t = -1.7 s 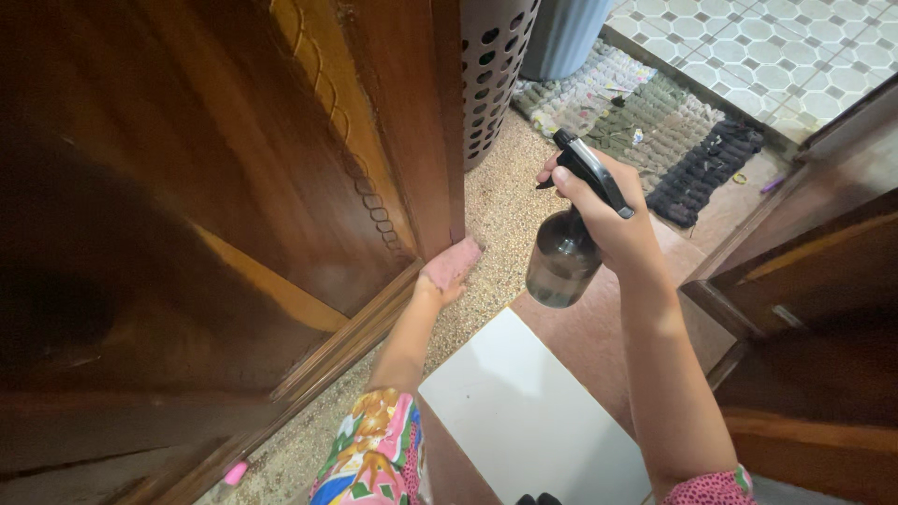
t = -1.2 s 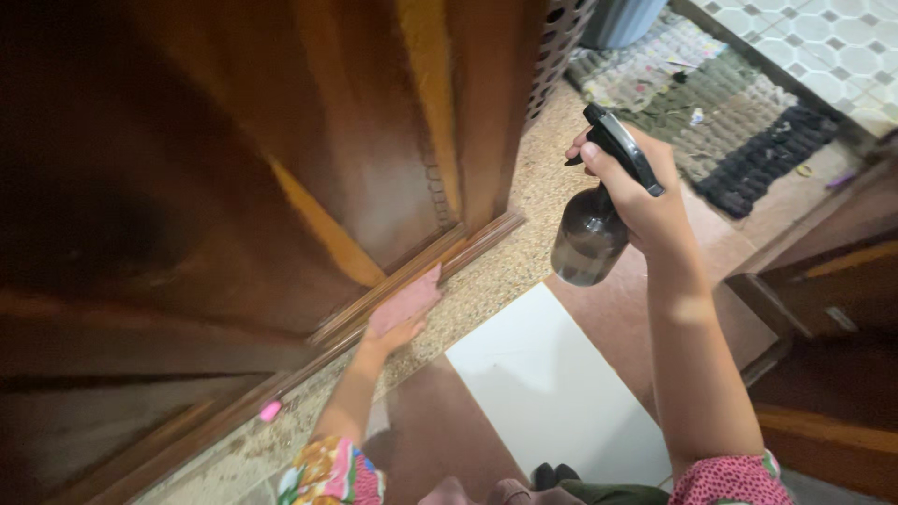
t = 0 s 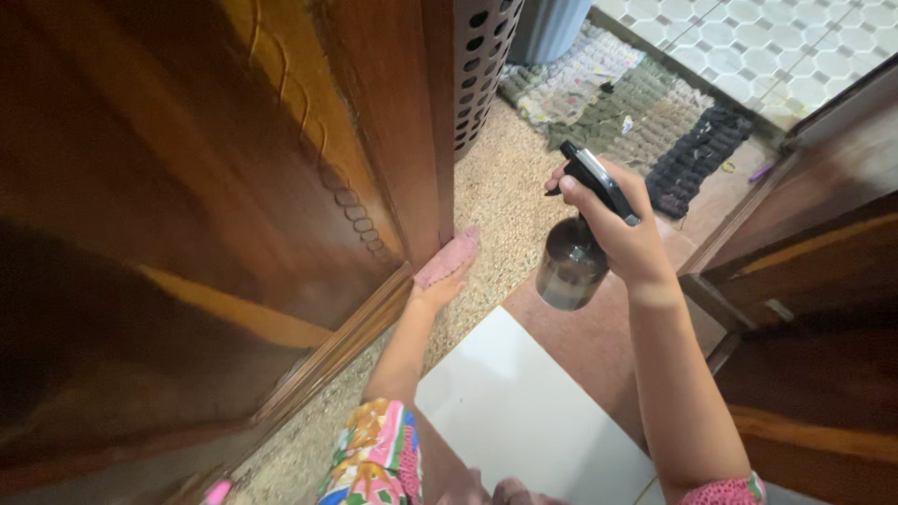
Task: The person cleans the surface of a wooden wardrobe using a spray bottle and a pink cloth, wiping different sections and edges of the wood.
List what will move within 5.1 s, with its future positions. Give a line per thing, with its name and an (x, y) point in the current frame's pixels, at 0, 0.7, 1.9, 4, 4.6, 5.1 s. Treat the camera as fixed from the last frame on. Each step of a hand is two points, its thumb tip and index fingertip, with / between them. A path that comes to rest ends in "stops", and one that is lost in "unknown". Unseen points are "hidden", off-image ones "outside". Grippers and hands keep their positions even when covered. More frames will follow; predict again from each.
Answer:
black spray bottle: (577, 244) (564, 234) (552, 225) (567, 249) (549, 254) (555, 223)
pink cloth: (449, 258) (334, 362) outside hidden (484, 28) outside
left hand: (476, 281)/(486, 249) (361, 345)/(370, 330) outside outside (461, 76)/(476, 9) (458, 62)/(454, 21)
right hand: (564, 185)/(556, 186) (547, 168)/(537, 164) (538, 153)/(528, 150) (557, 189)/(547, 184) (530, 192)/(531, 185) (538, 160)/(535, 156)

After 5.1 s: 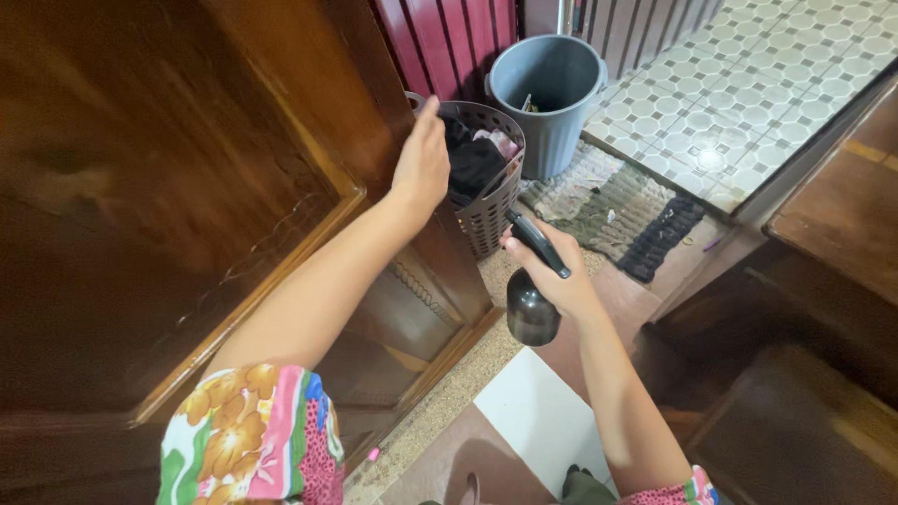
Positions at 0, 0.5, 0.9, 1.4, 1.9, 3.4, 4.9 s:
black spray bottle: (533, 290) (530, 284) (530, 265) (517, 219) (459, 137) outside outside
pink cloth: (418, 108) (380, 200) (328, 140) (336, 159) (348, 168) hidden outside
left hand: (436, 172)/(427, 143) (395, 207)/(379, 197) (387, 198)/(364, 161) (363, 202)/(343, 175) (390, 193)/(360, 184) unknown
right hand: (509, 245)/(507, 241) (496, 239)/(502, 236) (491, 224)/(495, 217) (480, 179)/(479, 174) (412, 98)/(410, 96) outside outside

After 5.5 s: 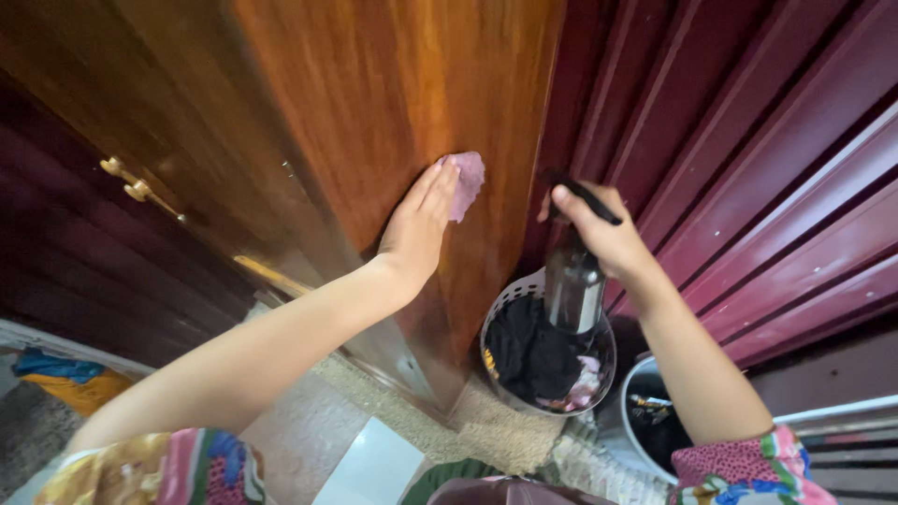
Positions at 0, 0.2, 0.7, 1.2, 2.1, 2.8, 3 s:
black spray bottle: (574, 267) (588, 256) (608, 270) (558, 276) (456, 192) (458, 212) (448, 218)
pink cloth: (464, 182) (489, 125) (482, 215) (420, 63) (410, 144) (403, 145) (418, 121)
left hand: (435, 230)/(452, 177) (466, 171)/(476, 119) (461, 238)/(481, 204) (398, 113)/(399, 67) (479, 230)/(434, 173) (469, 187)/(406, 143) (465, 201)/(409, 153)
right hand: (558, 189)/(546, 205) (574, 190)/(559, 201) (590, 212)/(573, 221) (537, 223)/(520, 225) (431, 148)/(422, 142) (462, 194)/(414, 133) (447, 140)/(424, 116)

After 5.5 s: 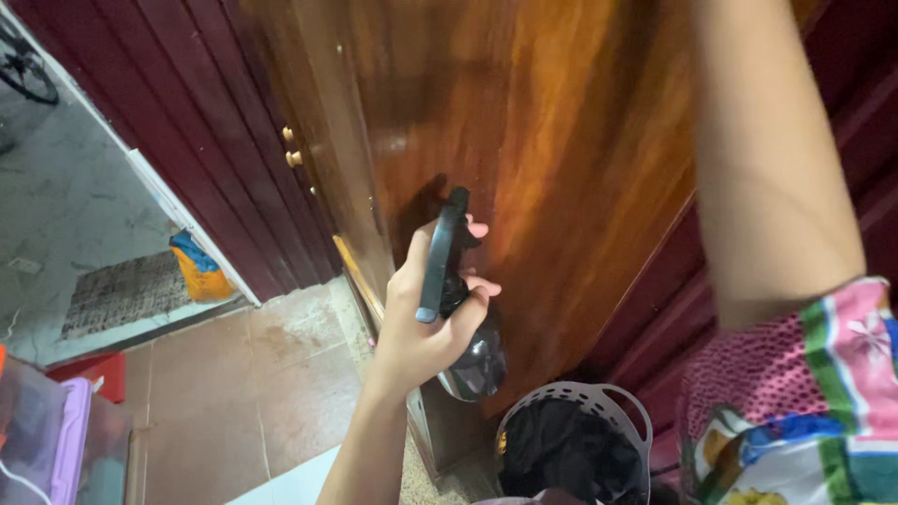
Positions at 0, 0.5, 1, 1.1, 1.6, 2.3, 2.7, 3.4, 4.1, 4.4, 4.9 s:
black spray bottle: (463, 323) (455, 326) (458, 324) (461, 326) (473, 326) (474, 356) (471, 357) (469, 359) (472, 360) (479, 356) (488, 360)
pink cloth: hidden hidden hidden (660, 34) (651, 104) outside outside outside outside outside outside
left hand: (479, 289)/(470, 222) (470, 290)/(460, 223) (472, 291)/(462, 227) (472, 290)/(464, 231) (479, 288)/(472, 226) (475, 312)/(466, 252) (470, 315)/(460, 253) (468, 321)/(455, 256) (469, 326)/(457, 259) (475, 327)/(464, 259) (492, 327)/(483, 265)

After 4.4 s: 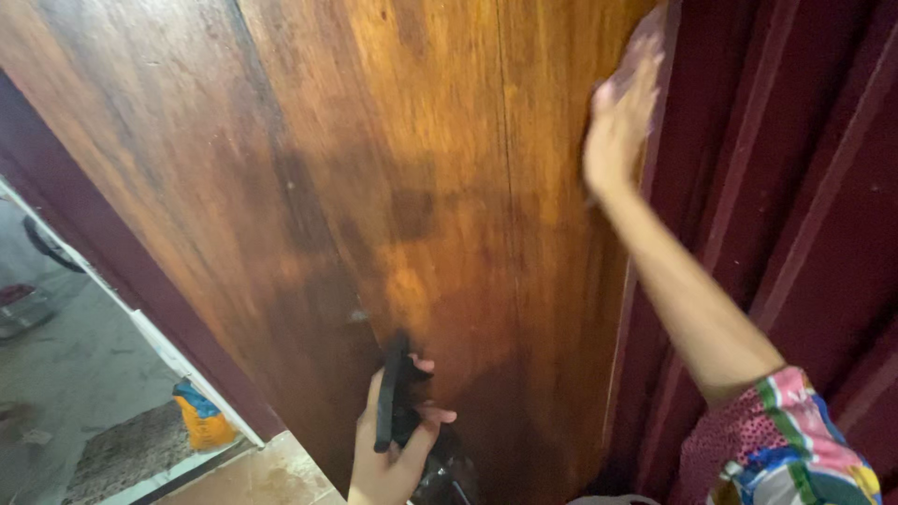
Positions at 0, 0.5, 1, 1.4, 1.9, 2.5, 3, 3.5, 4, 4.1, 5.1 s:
black spray bottle: (431, 449) (439, 451) (432, 461) (448, 470) (437, 481) (426, 483) (419, 486) (417, 492) (420, 494) (422, 495) (415, 502)
pink cloth: (638, 63) (600, 121) (562, 178) (532, 224) (620, 195) (594, 224) (533, 315) (584, 319) (517, 332) (526, 316) (510, 211)
left hand: (425, 421)/(407, 359) (440, 419)/(424, 361) (437, 425)/(418, 365) (447, 430)/(434, 367) (438, 446)/(434, 382) (431, 446)/(432, 379) (431, 447)/(445, 435) (432, 454)/(440, 401) (437, 460)/(452, 461) (439, 463)/(453, 461) (432, 469)/(449, 471)

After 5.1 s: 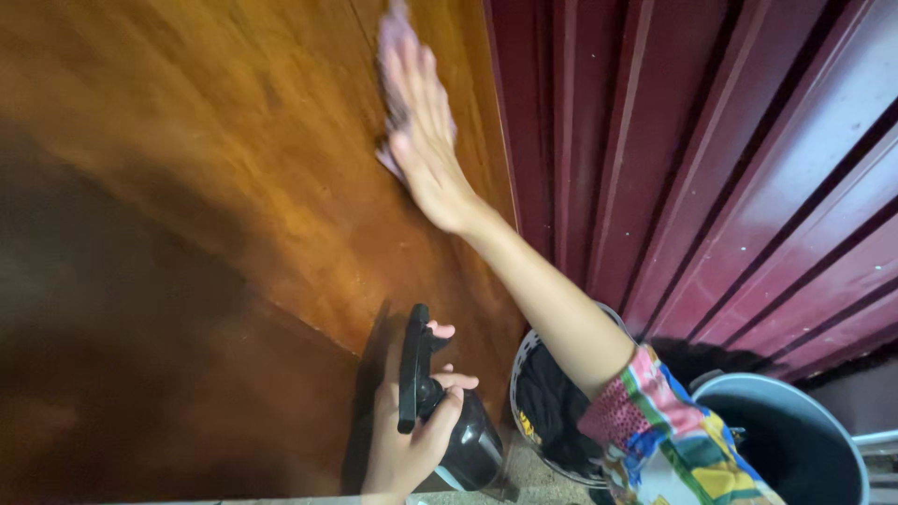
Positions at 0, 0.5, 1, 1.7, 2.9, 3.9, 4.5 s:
black spray bottle: (457, 424) (444, 380) (390, 408) (477, 469) outside outside (488, 497)
pink cloth: (398, 84) (464, 208) (442, 72) (479, 303) (518, 212) (458, 329) (490, 223)
left hand: (455, 388)/(472, 378) (456, 326)/(432, 266) (418, 323)/(379, 258) (494, 407)/(473, 368) (451, 466)/(425, 407) (459, 452)/(437, 406) (481, 433)/(446, 392)
right hand: (403, 141)/(401, 60) (466, 210)/(480, 165) (457, 56)/outside (495, 286)/(502, 241) (539, 170)/(539, 146) (461, 309)/(485, 286) (488, 209)/(500, 165)

